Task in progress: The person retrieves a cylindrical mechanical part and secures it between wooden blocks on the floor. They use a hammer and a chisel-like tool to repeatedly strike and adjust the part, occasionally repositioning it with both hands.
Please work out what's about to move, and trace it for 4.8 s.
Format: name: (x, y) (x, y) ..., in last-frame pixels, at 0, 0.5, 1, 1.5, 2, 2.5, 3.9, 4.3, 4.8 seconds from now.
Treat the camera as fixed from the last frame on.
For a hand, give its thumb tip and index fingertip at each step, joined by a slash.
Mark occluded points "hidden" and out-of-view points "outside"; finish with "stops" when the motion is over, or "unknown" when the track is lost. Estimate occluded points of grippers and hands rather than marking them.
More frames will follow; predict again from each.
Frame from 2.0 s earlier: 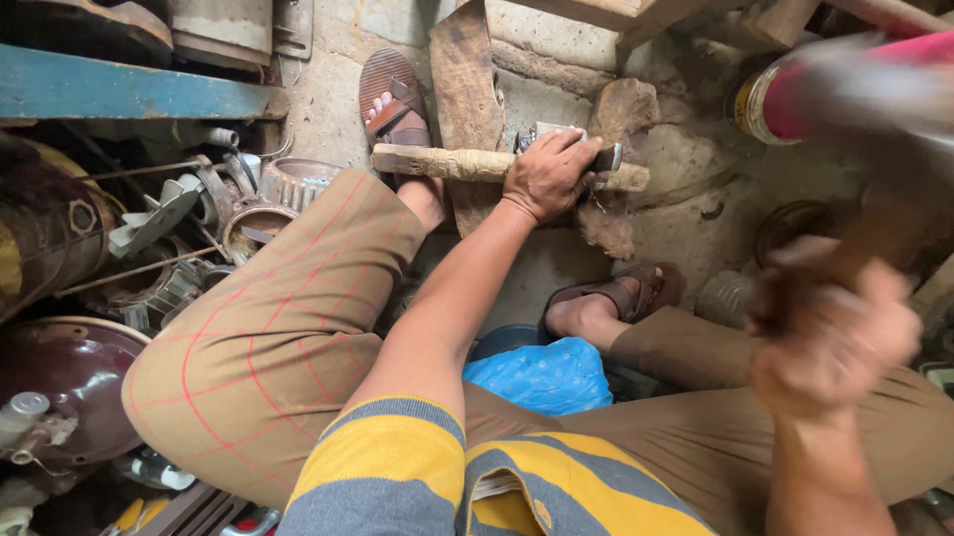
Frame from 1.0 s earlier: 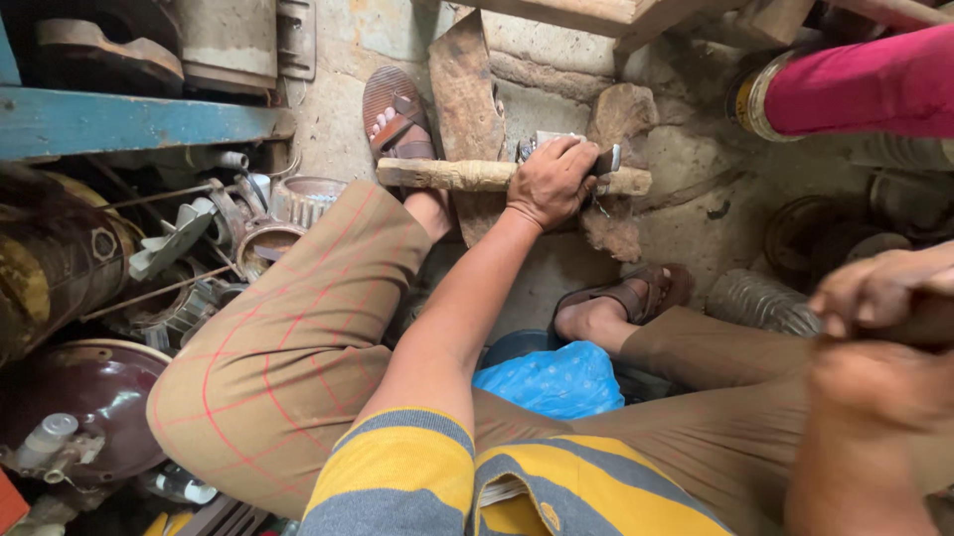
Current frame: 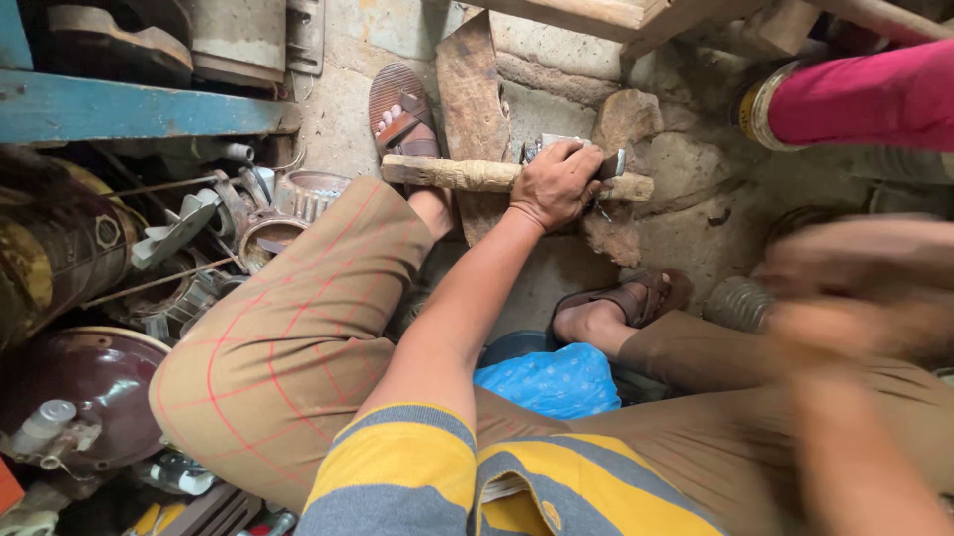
ball-peen hammer: (909, 290) (891, 288) (850, 214) (723, 167) (657, 199) (658, 202) (672, 180) stops
flat steel chisel: (614, 164) (613, 165) (612, 165) (609, 167) (600, 168) (600, 167) (631, 147) stops
cylindrical metal motor stator: (556, 153) (557, 155) (556, 155) (556, 156) (557, 157) (555, 159) (570, 181) (558, 184) (563, 192)
left hand: (599, 183)/(598, 155) (597, 183)/(600, 156) (597, 183)/(600, 157) (593, 184)/(598, 158) (594, 186)/(596, 158) (591, 187)/(598, 157) (594, 226)/(592, 143) (527, 223)/(569, 131) (549, 176)/(585, 139)
right hand: (784, 241)/(770, 247) (761, 240)/(750, 238) (726, 242)/(718, 248) (705, 230)/(701, 245) (692, 230)/(691, 237) (661, 238)/(665, 251) (627, 180)/(636, 166) (604, 194)/(631, 160) (601, 192)/(627, 161)

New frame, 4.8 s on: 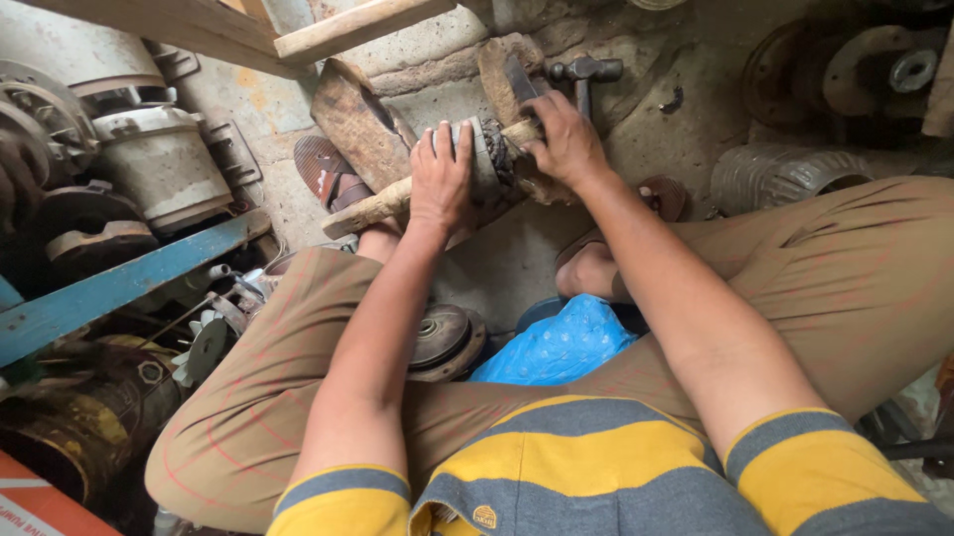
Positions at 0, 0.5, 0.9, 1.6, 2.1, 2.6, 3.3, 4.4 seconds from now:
ball-peen hammer: (583, 89) (583, 89) (583, 89) (577, 101) (611, 46) (721, 53) (579, 117) (765, 96)
flat steel chisel: (519, 82) (514, 130) (504, 131) (518, 133) (522, 117) (523, 115) (527, 130) (522, 126)
cylindrical metal motor stator: (480, 159) (477, 158) (476, 158) (463, 144) (461, 137) stops
rough wooden stick: (417, 189) (409, 193) (410, 192) (427, 179) stops
left hand: (462, 152)/(468, 103) (464, 146)/(465, 95) (488, 177)/(456, 102) (513, 149)/(502, 117) (518, 137)/(501, 108) (517, 138)/(501, 109) (516, 146)/(507, 115) (513, 145)/(500, 115)
right hand: (518, 139)/(522, 98) (523, 136)/(517, 119) (515, 142)/(512, 126) (538, 73)/(592, 46) (589, 59)/(582, 83) (636, 158)/(637, 150) (609, 176)/(626, 179) (653, 194)/(674, 182)

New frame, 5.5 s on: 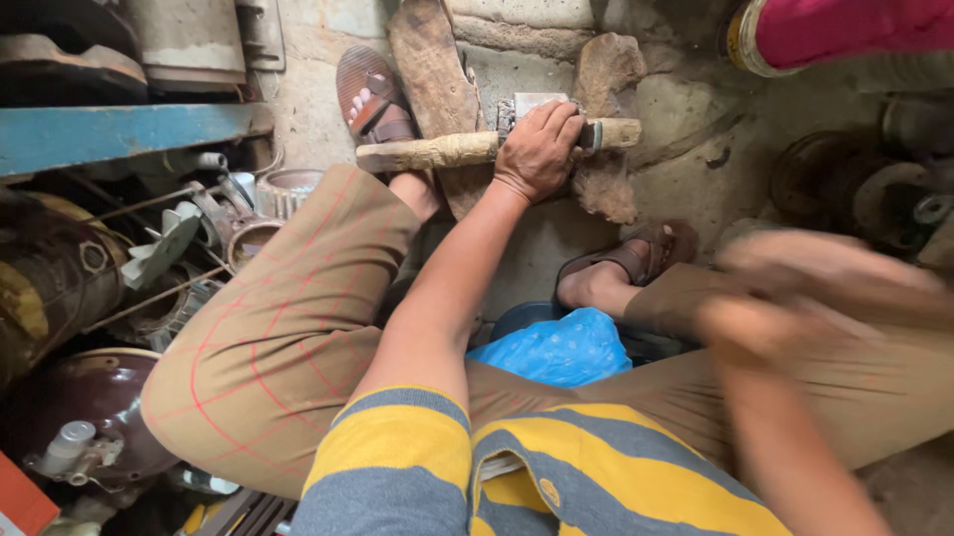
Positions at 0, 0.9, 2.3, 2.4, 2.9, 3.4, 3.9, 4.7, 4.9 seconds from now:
ball-peen hammer: (894, 290) (633, 168) (658, 126) (658, 126) (658, 126) (658, 126) (658, 126) (635, 120) (631, 121)
flat steel chisel: (592, 136) (580, 131) (576, 185) (576, 191) (612, 163) (589, 156) (604, 140) (582, 137) (581, 136)
cylindrical metal motor stator: (532, 119) (532, 122) (542, 145) (543, 146) (536, 144) (548, 145) (535, 134) (535, 123) (533, 123)
left hand: (577, 150)/(579, 116) (572, 150)/(575, 116) (530, 143)/(560, 91) (533, 140)/(565, 102) (539, 157)/(558, 105) (573, 183)/(564, 108) (582, 161)/(599, 121) (577, 149)/(583, 119) (574, 148)/(580, 118)
right hand: (706, 236)/(717, 227) (638, 210)/(644, 212) (568, 190)/(582, 184) (568, 198)/(580, 194) (615, 177)/(635, 164) (597, 153)/(615, 146) (589, 145)/(614, 128) (631, 90)/(642, 114) (635, 93)/(614, 122)

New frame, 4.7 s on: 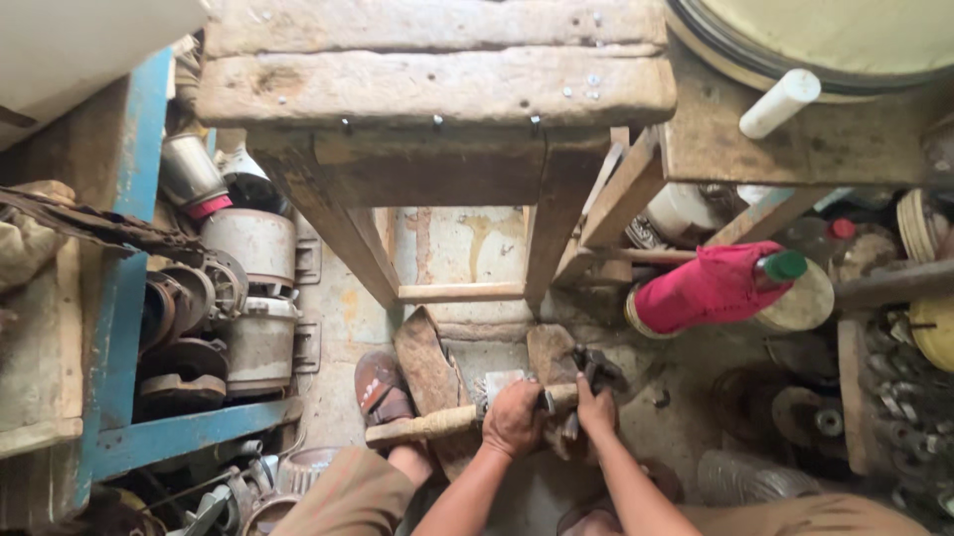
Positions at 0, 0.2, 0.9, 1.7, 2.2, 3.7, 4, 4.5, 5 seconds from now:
ball-peen hammer: (589, 381) (588, 381) (611, 390) (624, 420) (649, 396) (661, 389) (607, 419) (583, 427) (596, 414)
flat steel chisel: (546, 400) (545, 399) (551, 401) (564, 398) (566, 399) (557, 395) stops
right hand: (577, 360)/(595, 375) (582, 361)/(576, 383) (641, 455)/(626, 426) (648, 473)/(644, 495) (667, 488)/(662, 472) (691, 516)/(685, 468) (626, 472)/(631, 470) (606, 466)/(613, 477) (621, 457)/(632, 477)

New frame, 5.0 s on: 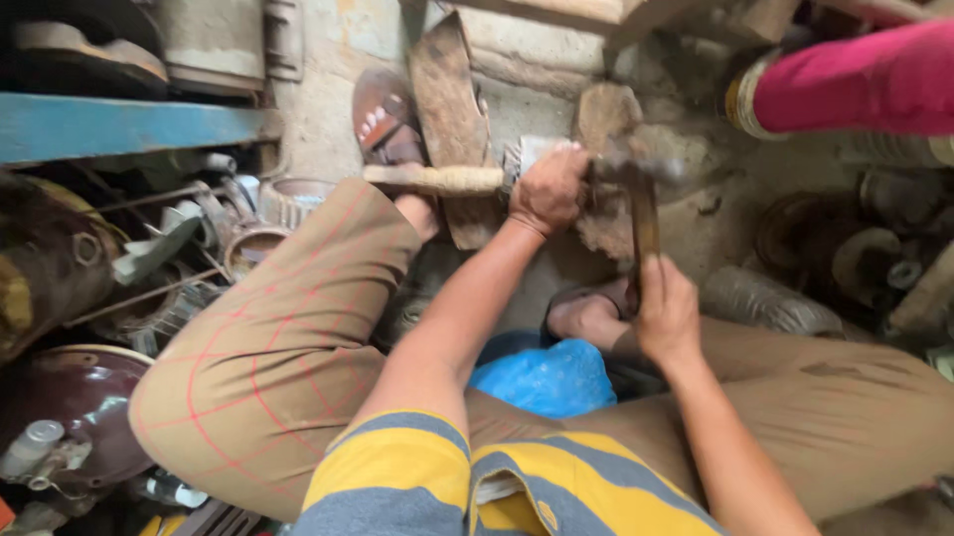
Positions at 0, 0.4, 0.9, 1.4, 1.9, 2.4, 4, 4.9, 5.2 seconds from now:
ball-peen hammer: (642, 205) (874, 232) (824, 234) (775, 213) (696, 191) (681, 223) (638, 181) stops
flat steel chisel: (604, 172) (606, 170) (602, 169) (597, 167) (593, 166) (583, 166) hidden hidden hidden
cylindrical metal motor stator: (540, 162) (539, 161) (538, 162) (537, 164) (538, 163) (536, 163) (547, 183) stops
rough wooden stick: (492, 180) (497, 181) (497, 182) (494, 180) (494, 180) (492, 181) (472, 182) stops
left hand: (589, 182)/(589, 153) (589, 183)/(590, 154) (585, 178)/(589, 152) (590, 177)/(586, 151) (586, 172)/(582, 149) (581, 173)/(578, 148) (556, 226)/(553, 137) stops
right hand: (657, 256)/(655, 276) (716, 288)/(704, 292) (704, 281)/(692, 289) (686, 270)/(679, 276) (667, 251)/(663, 267) (662, 263)/(660, 280) unknown

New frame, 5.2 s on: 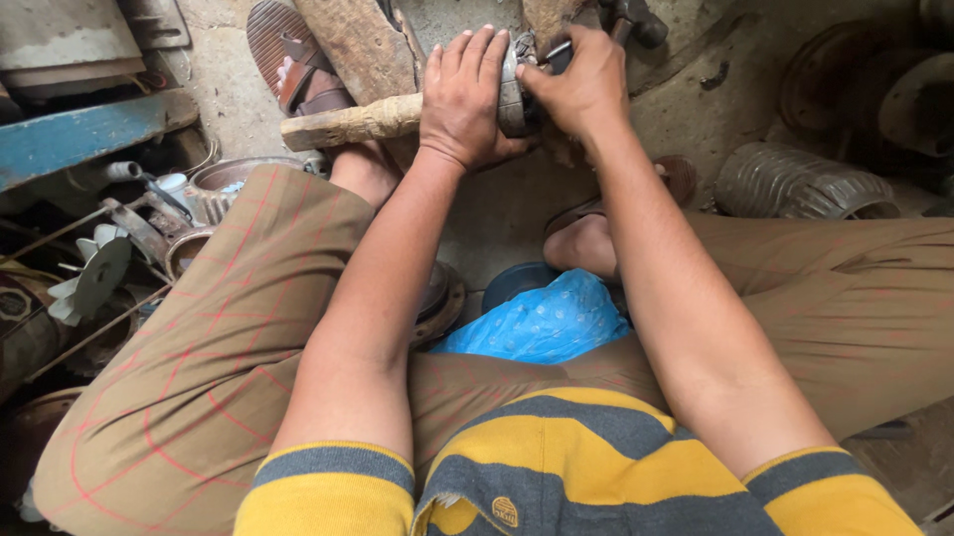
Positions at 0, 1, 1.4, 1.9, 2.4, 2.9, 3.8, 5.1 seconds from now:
cylindrical metal motor stator: (507, 89) (503, 88) (501, 91) (501, 90) (503, 89) (498, 86) (484, 81) (465, 89)
bunch of dark wire scraps: (555, 54) (716, 47) outside outside (713, 101) (504, 192) (583, 180) hidden
left hand: (530, 139)/(501, 25) (522, 143)/(494, 38) (521, 142)/(494, 37) (519, 144)/(494, 40) (526, 139)/(494, 34) (522, 81)/(499, 21) (507, 69)/(490, 17) (523, 117)/(505, 132)
right hand: (515, 64)/(547, 48) (686, 15)/(721, 5) outside outside (698, 57)/(709, 66) (488, 185)/(506, 171) (573, 157)/(590, 166) (528, 203)/(528, 206)

